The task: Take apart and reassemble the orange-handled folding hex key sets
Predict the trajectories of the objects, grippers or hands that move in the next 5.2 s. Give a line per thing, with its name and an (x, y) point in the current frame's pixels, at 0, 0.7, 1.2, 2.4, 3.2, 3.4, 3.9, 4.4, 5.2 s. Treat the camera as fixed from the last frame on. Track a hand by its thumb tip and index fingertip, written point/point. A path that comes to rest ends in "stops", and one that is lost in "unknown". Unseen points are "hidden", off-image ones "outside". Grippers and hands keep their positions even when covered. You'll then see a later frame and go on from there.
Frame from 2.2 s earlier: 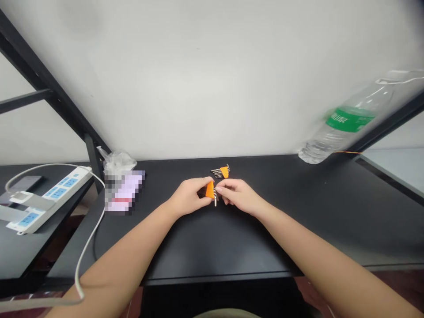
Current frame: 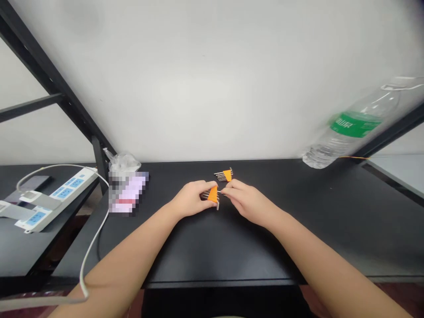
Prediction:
thin silver hex key: hidden hidden (229, 206) hidden hidden (226, 194) (224, 188) (222, 188) hidden
right hand: (231, 197)/(220, 198) (233, 195)/(232, 198) (240, 209)/(240, 211) (233, 196)/(226, 197) (228, 187)/(228, 190) (235, 196)/(235, 198) (234, 196)/(232, 197) (233, 194)/(226, 195) (232, 186)/(228, 177)

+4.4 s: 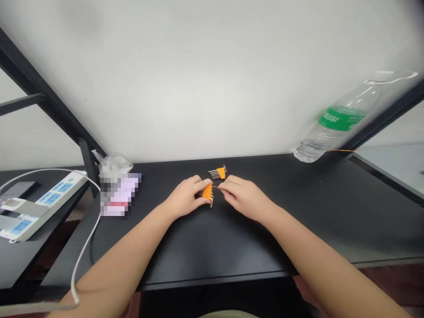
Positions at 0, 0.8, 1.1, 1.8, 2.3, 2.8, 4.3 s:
orange hex key holder set: (207, 193) (205, 194) (200, 185) (195, 170) stops
orange hex key holder set: (221, 172) (220, 174) (220, 173) (215, 189) (209, 197) (207, 196) (199, 190)
left hand: (208, 201)/(214, 186) (210, 203)/(210, 190) (202, 192)/(202, 178) (196, 188)/(200, 178) (212, 210)/(213, 193) (213, 208)/(209, 196) (207, 199)/(199, 193)
right hand: (226, 192)/(220, 194) (225, 184)/(222, 175) (223, 192)/(218, 176) (222, 192)/(214, 188) (217, 200)/(209, 191) (217, 196)/(211, 193) (228, 187)/(224, 184)

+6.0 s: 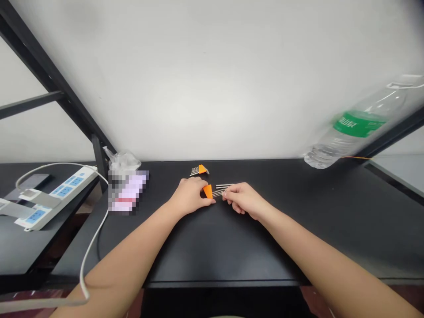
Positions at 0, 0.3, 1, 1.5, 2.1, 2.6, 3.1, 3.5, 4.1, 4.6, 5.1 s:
orange hex key holder set: (208, 192) (203, 190) (203, 189) (204, 189) (206, 189) (207, 190) (209, 192) (215, 197) (212, 193) (210, 189) (208, 186)
large silver hex key: (225, 185) (225, 185) (225, 185) (224, 188) (227, 188) (233, 181) (222, 187) (219, 190) (222, 187) (214, 182) (212, 180)
long silver hex key: (223, 187) (223, 187) (223, 187) (223, 190) (226, 190) (226, 190) (226, 190) (226, 190) (226, 190) (226, 190) (237, 187)
left hand: (214, 201)/(207, 193) (210, 200)/(202, 192) (210, 199)/(201, 192) (211, 199)/(202, 191) (212, 200)/(205, 190) (214, 200)/(209, 191) (217, 202)/(208, 196) (220, 209)/(216, 197) (219, 205)/(214, 194) (216, 198)/(212, 189) (215, 195)/(210, 183)
right hand: (224, 194)/(225, 200) (226, 195)/(228, 202) (232, 191)/(242, 198) (233, 197)/(224, 191) (241, 189)/(236, 189) (245, 188)/(239, 184) (236, 189)/(227, 190) (232, 193)/(222, 194) (237, 188)/(228, 189) (239, 187)/(232, 183) (248, 193)/(246, 190)

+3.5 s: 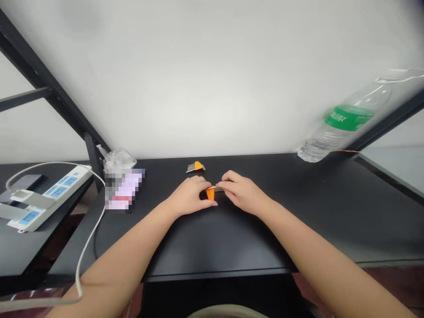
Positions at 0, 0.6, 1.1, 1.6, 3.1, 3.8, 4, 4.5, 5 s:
orange hex key holder set: (211, 193) (207, 189) (205, 185) (203, 183) (209, 190) (204, 186) stops
large silver hex key: (215, 186) (217, 183) (209, 178) (207, 177) hidden hidden hidden hidden hidden
long silver hex key: (221, 186) (221, 186) (221, 186) (231, 183) (216, 185) hidden hidden hidden hidden
medium silver hex key: (221, 188) (221, 188) (221, 188) (221, 188) hidden (222, 186) (233, 181) (232, 180) (214, 185)
left hand: (216, 204)/(211, 193) (214, 201)/(210, 190) (211, 194)/(207, 185) (210, 191)/(206, 180) (216, 201)/(214, 188) (212, 196)/(209, 184) stops
right hand: (227, 189)/(217, 190) (232, 184)/(222, 185) (234, 182)/(227, 179) (243, 188)/(241, 186) (221, 188)/(214, 187) (235, 187)/(234, 189) (244, 186)/(244, 187) (243, 186)/(237, 184) (226, 188)/(219, 190)

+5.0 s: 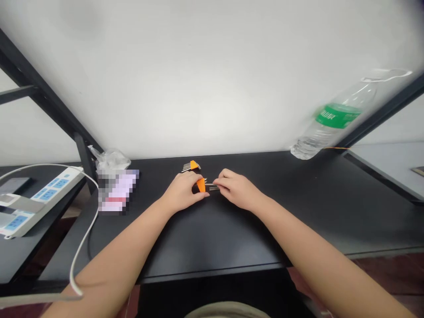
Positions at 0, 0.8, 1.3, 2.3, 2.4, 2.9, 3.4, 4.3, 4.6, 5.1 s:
right hand: (222, 187)/(215, 189) (220, 190)/(214, 190) (228, 186)/(225, 189) (228, 179)/(221, 182) (226, 182)/(220, 186) (223, 185)/(215, 190) (218, 193)/(211, 196) (233, 192)/(232, 192) (232, 191)/(230, 191) (220, 187)/(214, 192)

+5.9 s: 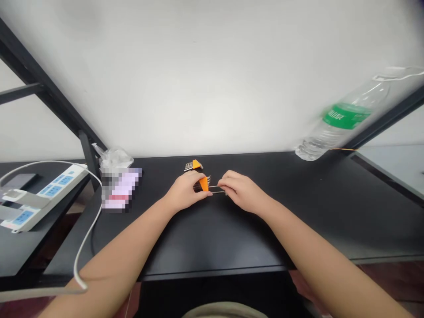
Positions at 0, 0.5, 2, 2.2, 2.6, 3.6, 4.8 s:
thin silver hex key: (219, 192) hidden hidden hidden (216, 192) (227, 196) (215, 188)
right hand: (225, 188)/(218, 191) (221, 194)/(210, 193) (217, 189)/(213, 191) (217, 188)/(217, 190) (226, 190)/(224, 193) (240, 202)/(237, 203) (225, 193)/(224, 196)

